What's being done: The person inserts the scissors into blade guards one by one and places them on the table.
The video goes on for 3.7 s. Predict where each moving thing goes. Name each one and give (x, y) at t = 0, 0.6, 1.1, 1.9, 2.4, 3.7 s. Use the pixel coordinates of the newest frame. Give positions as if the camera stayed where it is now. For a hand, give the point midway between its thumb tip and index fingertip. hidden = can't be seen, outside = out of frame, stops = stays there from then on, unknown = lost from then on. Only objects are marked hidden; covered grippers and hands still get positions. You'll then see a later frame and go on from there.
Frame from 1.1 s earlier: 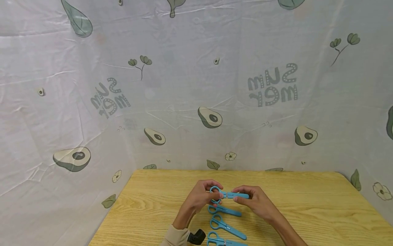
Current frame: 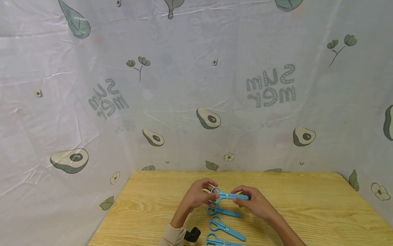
blue scissors with blade guard: (228, 196) (224, 194) (224, 194) (223, 194) (222, 195) (221, 198)

